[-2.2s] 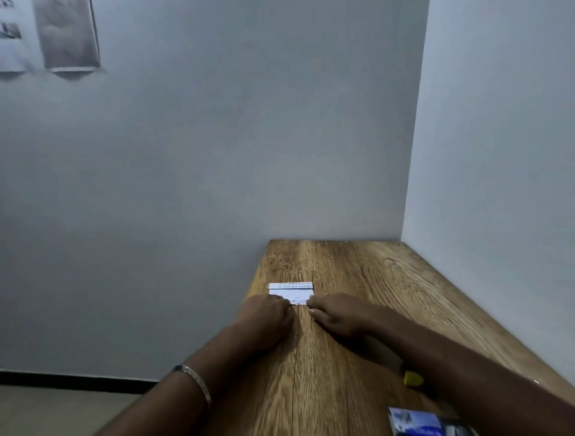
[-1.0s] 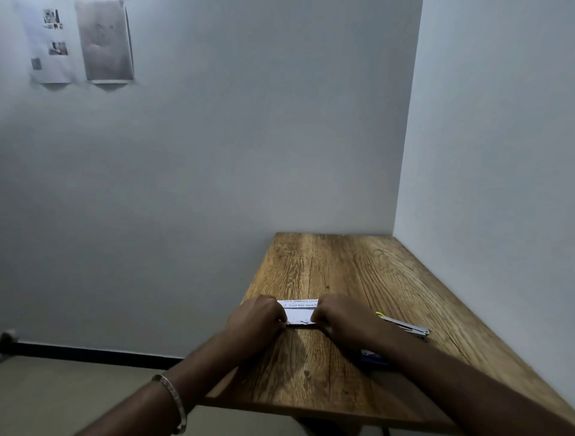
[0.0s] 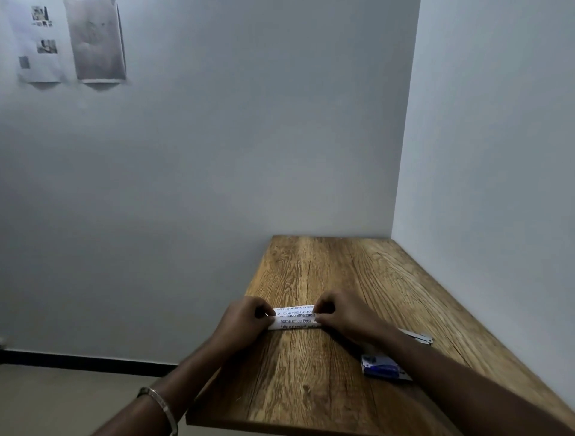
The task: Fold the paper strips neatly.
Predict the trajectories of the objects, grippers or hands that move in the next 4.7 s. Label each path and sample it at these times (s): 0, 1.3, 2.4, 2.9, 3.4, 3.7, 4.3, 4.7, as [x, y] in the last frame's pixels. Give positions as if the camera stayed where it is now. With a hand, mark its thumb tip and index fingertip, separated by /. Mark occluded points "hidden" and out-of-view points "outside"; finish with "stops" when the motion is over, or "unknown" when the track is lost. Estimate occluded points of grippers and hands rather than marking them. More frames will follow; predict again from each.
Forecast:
white printed paper strips: [294, 317] [290, 314] [290, 315] [291, 313] [291, 312] [289, 311] [297, 299] [298, 296]
left hand: [271, 314]/[272, 308] [286, 321]/[289, 313] [276, 313]/[259, 308] [281, 318]/[269, 314] [281, 318]/[274, 309] [277, 319]/[273, 314] [291, 314]/[291, 308] [296, 315]/[293, 315]
right hand: [316, 317]/[313, 311] [299, 322]/[295, 320] [319, 320]/[314, 323] [317, 319]/[310, 318] [317, 321]/[308, 317] [316, 321]/[302, 314] [304, 310]/[306, 306] [303, 304]/[304, 308]

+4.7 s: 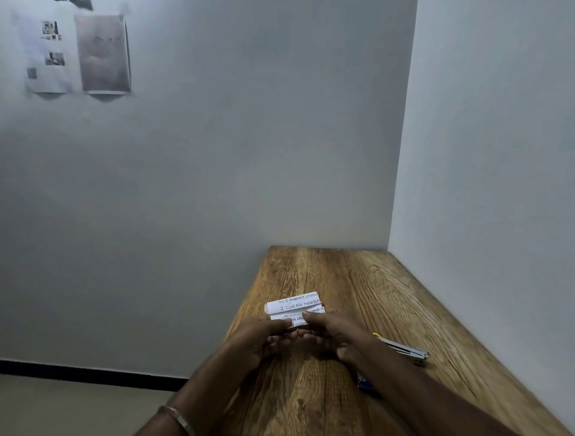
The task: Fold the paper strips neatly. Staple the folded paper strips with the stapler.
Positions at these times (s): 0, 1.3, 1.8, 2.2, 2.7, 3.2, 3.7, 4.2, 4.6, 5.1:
yellow and silver stapler: [402, 350] [379, 350] [361, 315] [335, 330] [316, 333] [312, 326] [314, 325] [312, 319] [319, 320] [383, 326]
left hand: [292, 327]/[289, 327] [287, 322]/[289, 325] [287, 321]/[288, 324] stops
right hand: [300, 317]/[300, 320] [373, 361]/[375, 344] [347, 331]/[358, 314] [320, 300]/[321, 327] [290, 311]/[291, 325] [284, 306]/[285, 315] [288, 303]/[290, 313] [290, 298]/[286, 314] [300, 301]/[297, 313] [371, 328]/[370, 318]

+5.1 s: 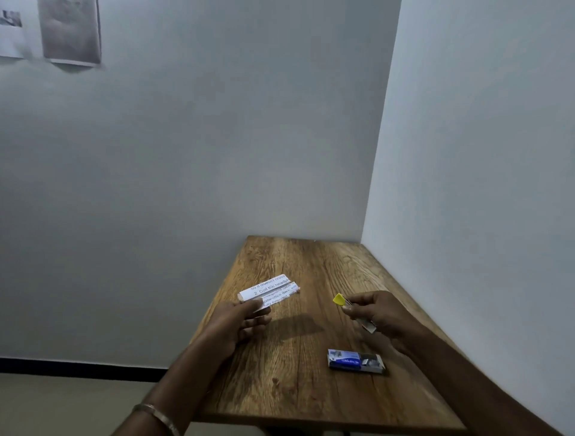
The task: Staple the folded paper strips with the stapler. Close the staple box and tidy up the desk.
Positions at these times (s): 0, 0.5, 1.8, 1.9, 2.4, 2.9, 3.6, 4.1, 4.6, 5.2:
white printed paper strips: [269, 291] [270, 295] [260, 296] [259, 298] [257, 307] [261, 300] [262, 262] [262, 254] stops
yellow and silver stapler: [354, 311] [352, 326] [364, 331] stops
left hand: [263, 303]/[264, 306] [263, 305]/[264, 308] [250, 300]/[249, 306] [246, 301]/[245, 309] [247, 305]/[233, 301] [246, 298]/[244, 303] [255, 268]/[253, 273] [256, 260]/[252, 265] [259, 267]/[255, 272] [280, 308]/[281, 307]
right hand: [343, 312]/[342, 303] [351, 336]/[346, 318] [283, 303]/[279, 294] [279, 303]/[276, 296] [275, 307]/[274, 306] [276, 305]/[277, 311] [269, 276]/[274, 267] [266, 267]/[274, 257] [269, 275]/[277, 265] [283, 311]/[290, 321]

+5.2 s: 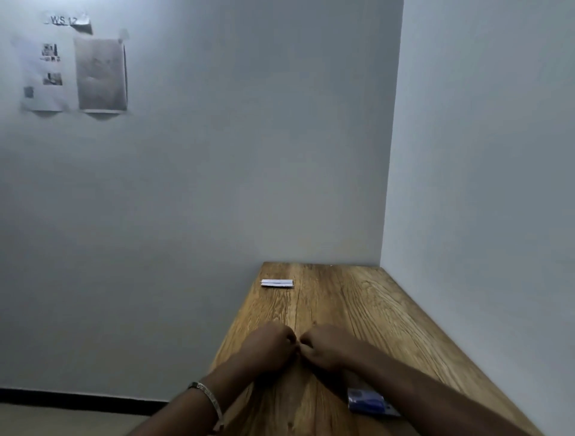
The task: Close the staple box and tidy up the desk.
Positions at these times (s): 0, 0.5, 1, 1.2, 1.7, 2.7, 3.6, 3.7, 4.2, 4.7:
blue staple box: [370, 402] [370, 402] [370, 402] [370, 402] [375, 399] [363, 389] [364, 389] [363, 389] [361, 389] [358, 389]
left hand: [295, 340]/[296, 339] [306, 371]/[310, 365] [329, 371]/[331, 348] [346, 372]/[341, 352] [372, 411]/[362, 378] [361, 398]/[350, 380] stops
right hand: [298, 344]/[306, 355] [313, 375]/[317, 385] [384, 337]/[374, 325] [426, 355]/[414, 335] [414, 370]/[410, 361] [370, 378]/[368, 373] [389, 383]/[378, 373] [388, 391]/[374, 381] [389, 395]/[375, 385] [382, 401]/[368, 384]

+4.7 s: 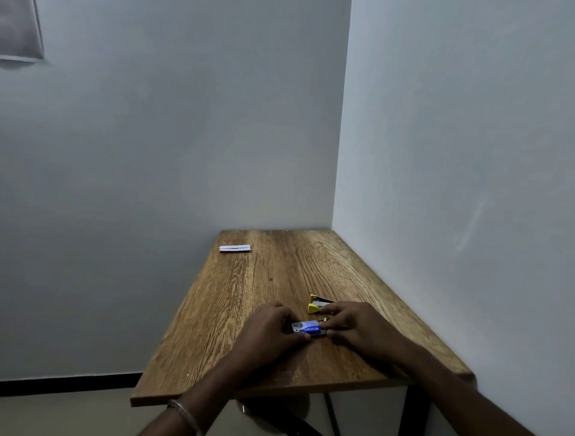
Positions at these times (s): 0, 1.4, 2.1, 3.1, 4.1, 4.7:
right hand: [326, 332]/[315, 321] [329, 328]/[323, 308] [328, 331]/[318, 316] [323, 333]/[315, 321] [323, 330]/[317, 322] [320, 335]/[312, 307]

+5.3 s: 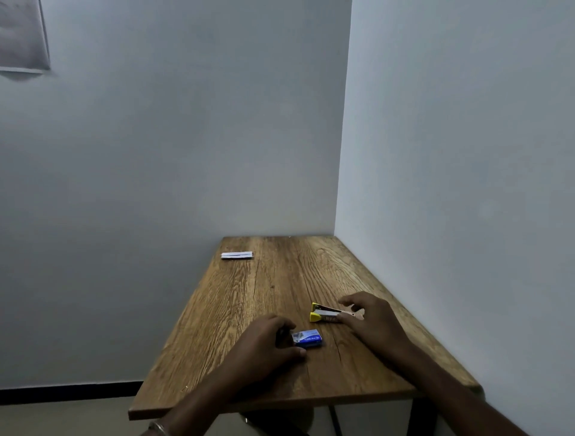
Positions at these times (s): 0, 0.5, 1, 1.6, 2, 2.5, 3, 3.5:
yellow and silver stapler: [332, 314] [307, 320] [305, 321] [308, 324] [308, 318] [307, 282] [303, 257] [303, 251]
blue staple box: [307, 338] [306, 341] [306, 340] [306, 315] [307, 310] [307, 277] [304, 253] [303, 247]
left hand: [304, 347]/[299, 320] [300, 346]/[300, 329] [300, 344]/[300, 328] [298, 318]/[300, 304] [300, 315]/[301, 302] [303, 278]/[302, 270] [300, 253]/[299, 248] [300, 249]/[298, 245]
right hand: [336, 313]/[338, 298] [314, 325]/[309, 313] [314, 347]/[308, 330] [313, 322]/[312, 310] [315, 317]/[313, 304] [313, 281]/[311, 273] [308, 257]/[307, 251] [307, 251]/[307, 244]

